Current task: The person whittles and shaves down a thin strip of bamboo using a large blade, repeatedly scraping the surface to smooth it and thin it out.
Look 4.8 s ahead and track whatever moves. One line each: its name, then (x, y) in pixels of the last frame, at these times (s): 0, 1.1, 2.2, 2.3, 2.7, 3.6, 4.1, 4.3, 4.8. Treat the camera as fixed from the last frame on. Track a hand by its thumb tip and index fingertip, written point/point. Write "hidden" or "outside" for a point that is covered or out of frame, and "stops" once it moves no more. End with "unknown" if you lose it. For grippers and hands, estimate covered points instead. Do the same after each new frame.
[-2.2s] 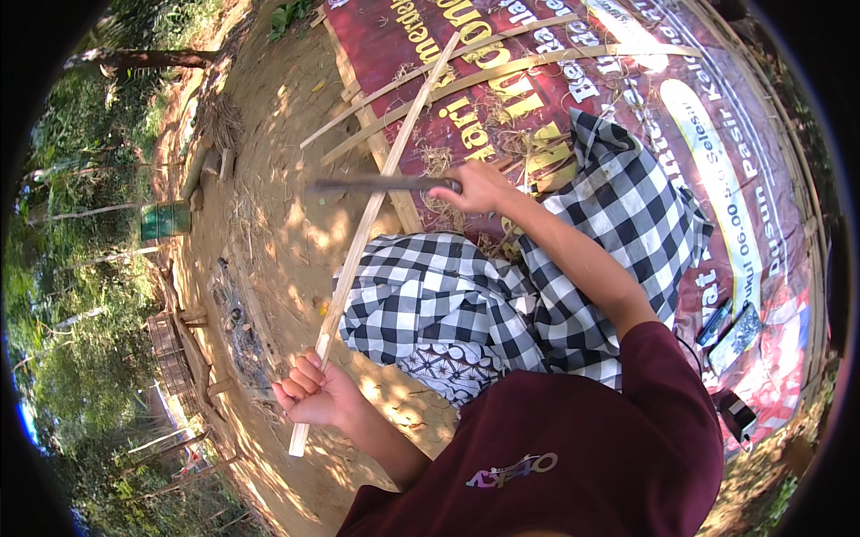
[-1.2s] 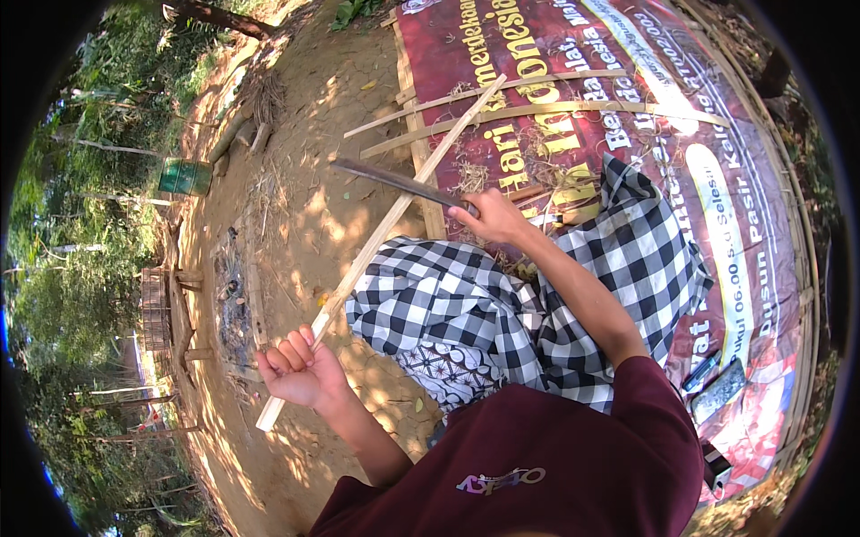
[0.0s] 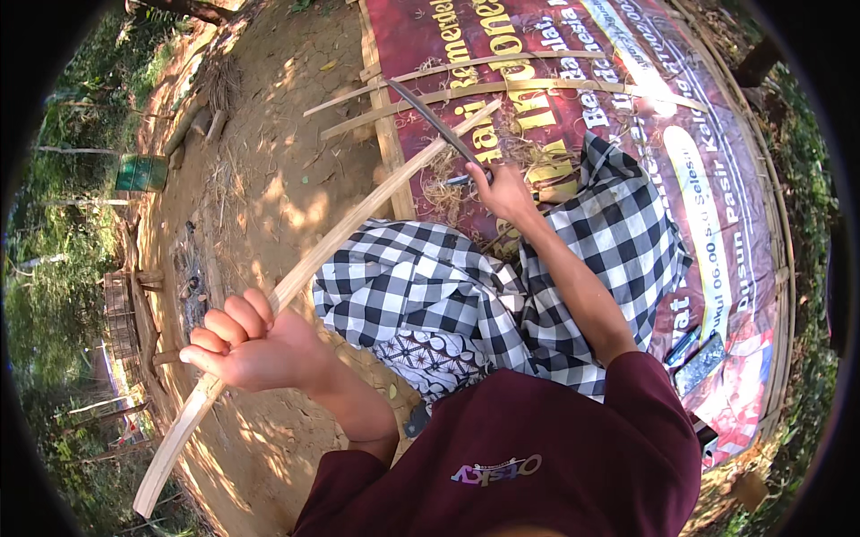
large machete with orange handle: (454, 141) (438, 157) (398, 217) (449, 151) (400, 211) (502, 139) (466, 155) (481, 156) (458, 166)
pale bamboo strip: (331, 242) (343, 228) (343, 220) (345, 225) (342, 223) (337, 225) (374, 235) (411, 256) (442, 249)
left hand: (174, 339)/(227, 348) (168, 356)/(221, 358) (160, 354)/(204, 359) (164, 340)/(209, 348) (163, 350)/(205, 356) (169, 345)/(210, 354) (282, 297)/(307, 296) (323, 326)/(341, 317) (420, 294)/(415, 284)
right hand: (465, 166)/(482, 192) (465, 176)/(476, 192) (428, 223)/(444, 206) (455, 184)/(472, 189) (433, 220)/(450, 204) (491, 153)/(508, 173) (453, 178)/(472, 200) (456, 178)/(470, 193) (439, 210)/(449, 219)

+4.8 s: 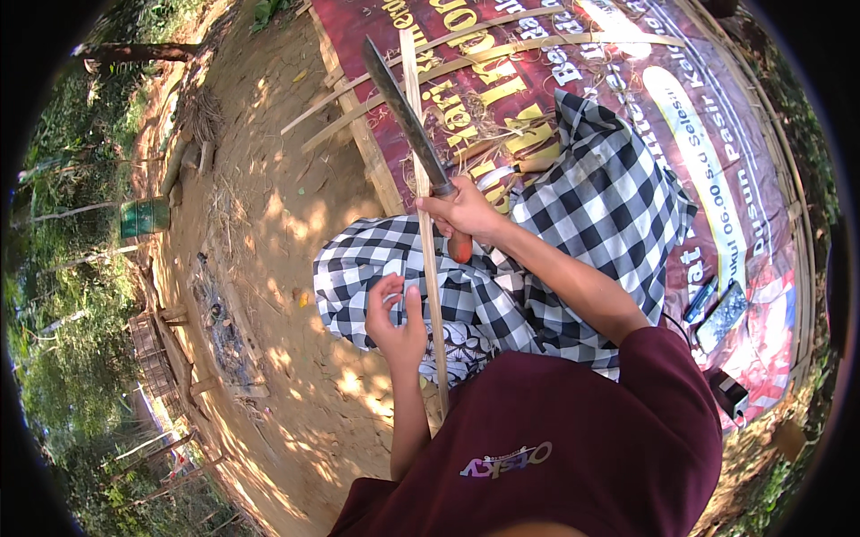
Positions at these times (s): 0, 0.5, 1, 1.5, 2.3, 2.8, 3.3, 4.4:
large machete with orange handle: (426, 154) (394, 237) (387, 258) (389, 254) (391, 252) (396, 207) (394, 237) (425, 120)
pale bamboo strip: (427, 242) (398, 262) (389, 274) (393, 276) (395, 276) (395, 286) (395, 285) (410, 292)
left hand: (411, 291)/(406, 281) (401, 269)/(414, 292) (395, 278)/(406, 299) (401, 289)/(410, 309) (403, 292)/(411, 312) (402, 300)/(410, 322) (405, 306)/(411, 326) (420, 331)/(429, 348)
right hand: (416, 203)/(429, 210) (421, 251)/(451, 223) (417, 268)/(441, 233) (418, 253)/(440, 224) (416, 241)/(445, 220) (421, 227)/(448, 209) (420, 234)/(447, 213) (436, 157)/(461, 160)

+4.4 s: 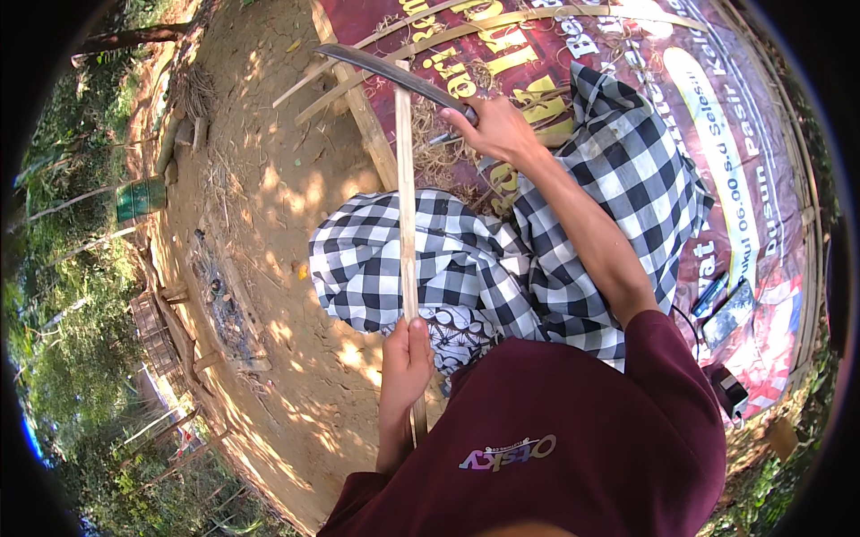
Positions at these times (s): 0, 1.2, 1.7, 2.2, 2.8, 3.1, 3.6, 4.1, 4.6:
large machete with orange handle: (426, 89) (384, 235) (390, 196) (388, 218) (389, 219) (390, 210) (421, 80) (401, 181) (426, 91)
pale bamboo strip: (408, 275) (399, 265) (399, 267) (399, 259) (396, 268) (400, 273) (405, 277) (408, 268) (414, 280)
left hand: (419, 317)/(428, 335) (408, 294)/(416, 312) (410, 289)/(417, 308) (410, 289)/(417, 309) (406, 299)/(416, 320) (408, 298)/(420, 320) (410, 323)/(420, 345) (414, 305)/(421, 326) (419, 322)/(426, 344)
right hand: (438, 129)/(464, 132) (421, 238)/(444, 206) (421, 208)/(452, 183) (420, 218)/(446, 193) (421, 212)/(446, 185) (418, 211)/(444, 185) (439, 113)/(466, 126) (421, 190)/(452, 167) (442, 122)/(478, 139)

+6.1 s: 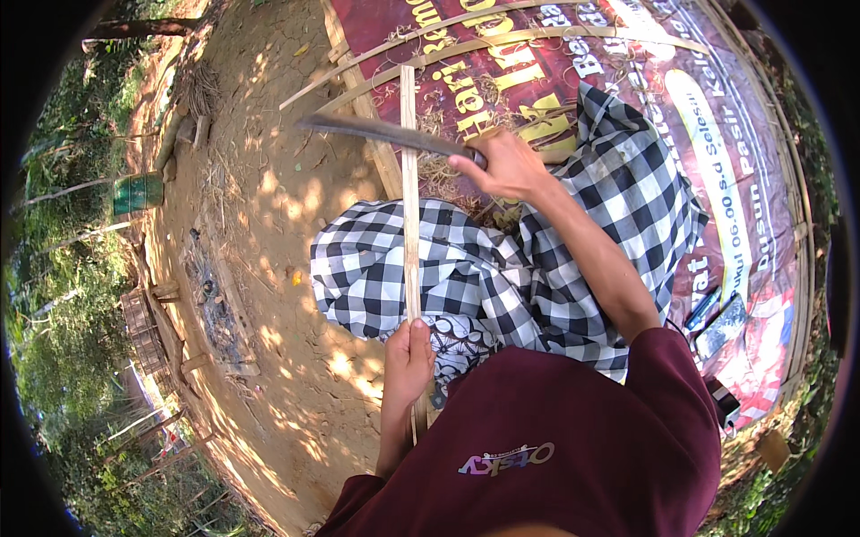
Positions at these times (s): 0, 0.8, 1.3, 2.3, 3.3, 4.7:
large machete with orange handle: (423, 141) (402, 214) (399, 239) (394, 249) (412, 150) (418, 164)
pale bamboo strip: (413, 279) (402, 266) (405, 261) (400, 269) (410, 272) (402, 274)
left hand: (416, 314)/(422, 339) (409, 293)/(414, 313) (413, 285)/(420, 303) (411, 282)/(417, 298) (417, 303)/(423, 320) (409, 309)/(415, 334)
right hand: (444, 174)/(477, 174) (431, 230)/(460, 206) (429, 251)/(454, 219) (427, 261)/(450, 227) (437, 183)/(467, 175) (443, 191)/(465, 176)

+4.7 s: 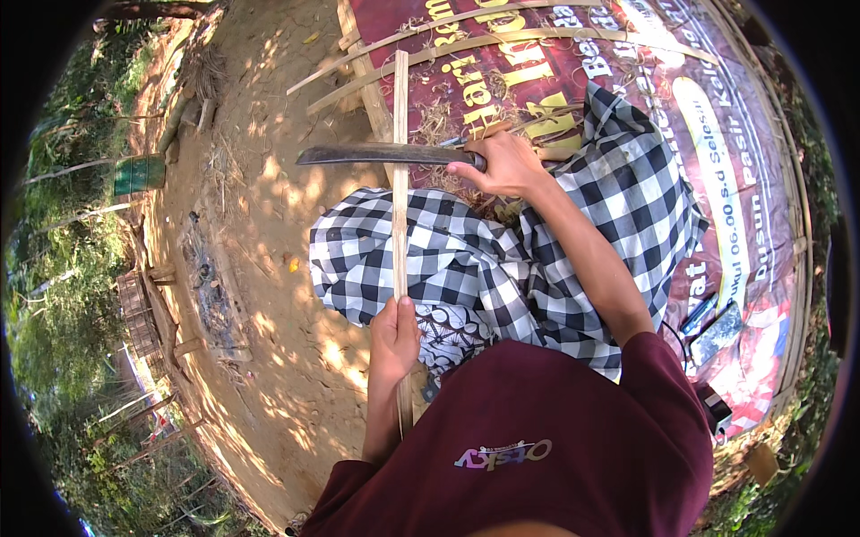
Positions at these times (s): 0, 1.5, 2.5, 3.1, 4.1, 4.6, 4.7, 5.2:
large machete with orange handle: (421, 153) (404, 217) (401, 201) (414, 176) (464, 77) (446, 113) (465, 106) (503, 84)
pale bamboo strip: (399, 262) (399, 263) (399, 271) (407, 268) (413, 282) (396, 253) (420, 248) (445, 252)
left hand: (405, 296)/(410, 322) (404, 297)/(409, 322) (408, 305)/(412, 329) (409, 292)/(416, 315) (416, 331)/(422, 355) (403, 292)/(412, 318) (423, 296)/(429, 318) (448, 300)/(450, 322)
right hand: (444, 180)/(467, 167) (434, 204)/(463, 188) (434, 206)/(459, 189) (441, 189)/(471, 175) (472, 105)/(500, 125) (457, 139)/(473, 165) (459, 133)/(460, 155) (471, 122)/(477, 128)

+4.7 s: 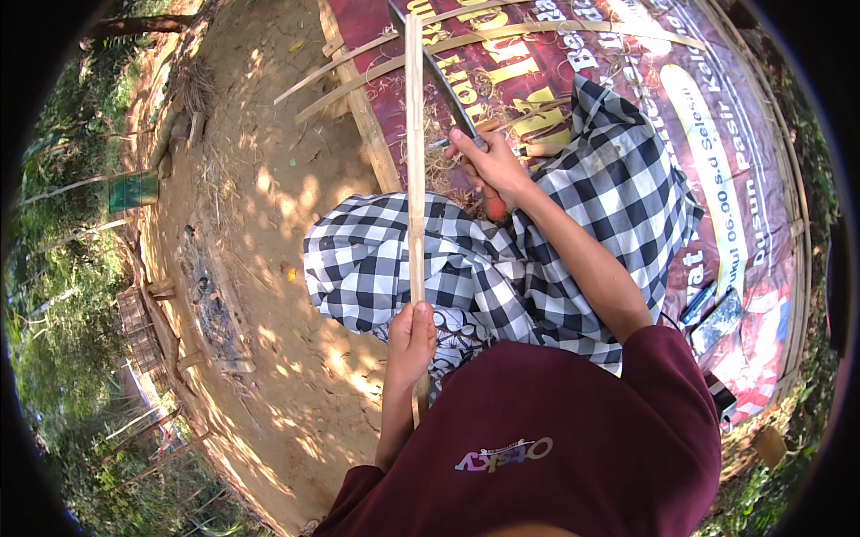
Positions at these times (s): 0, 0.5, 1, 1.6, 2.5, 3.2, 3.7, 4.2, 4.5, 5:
large machete with orange handle: (456, 107) (493, 84) (507, 89) (520, 91) (392, 212) (387, 223) (400, 228) (398, 169) (414, 133) (470, 74)
pale bamboo strip: (417, 252) (442, 255) (461, 241) (442, 247) (395, 264) (399, 266) (400, 274) (400, 285) (412, 298) (398, 305)
left hand: (422, 300)/(428, 323) (447, 304)/(450, 325) (464, 299)/(468, 303) (441, 252)/(456, 262) (396, 269)/(402, 289) (400, 275)/(407, 291) (402, 287)/(410, 307) (405, 295)/(411, 314) (414, 314)/(420, 335) (402, 321)/(409, 338)
right hand: (451, 135)/(453, 157) (462, 124)/(469, 130) (467, 127)/(476, 146) (475, 120)/(483, 134) (420, 233)/(450, 208) (417, 241)/(447, 213) (422, 236)/(447, 204) (421, 212)/(452, 187) (436, 167)/(467, 154) (482, 104)/(495, 130)

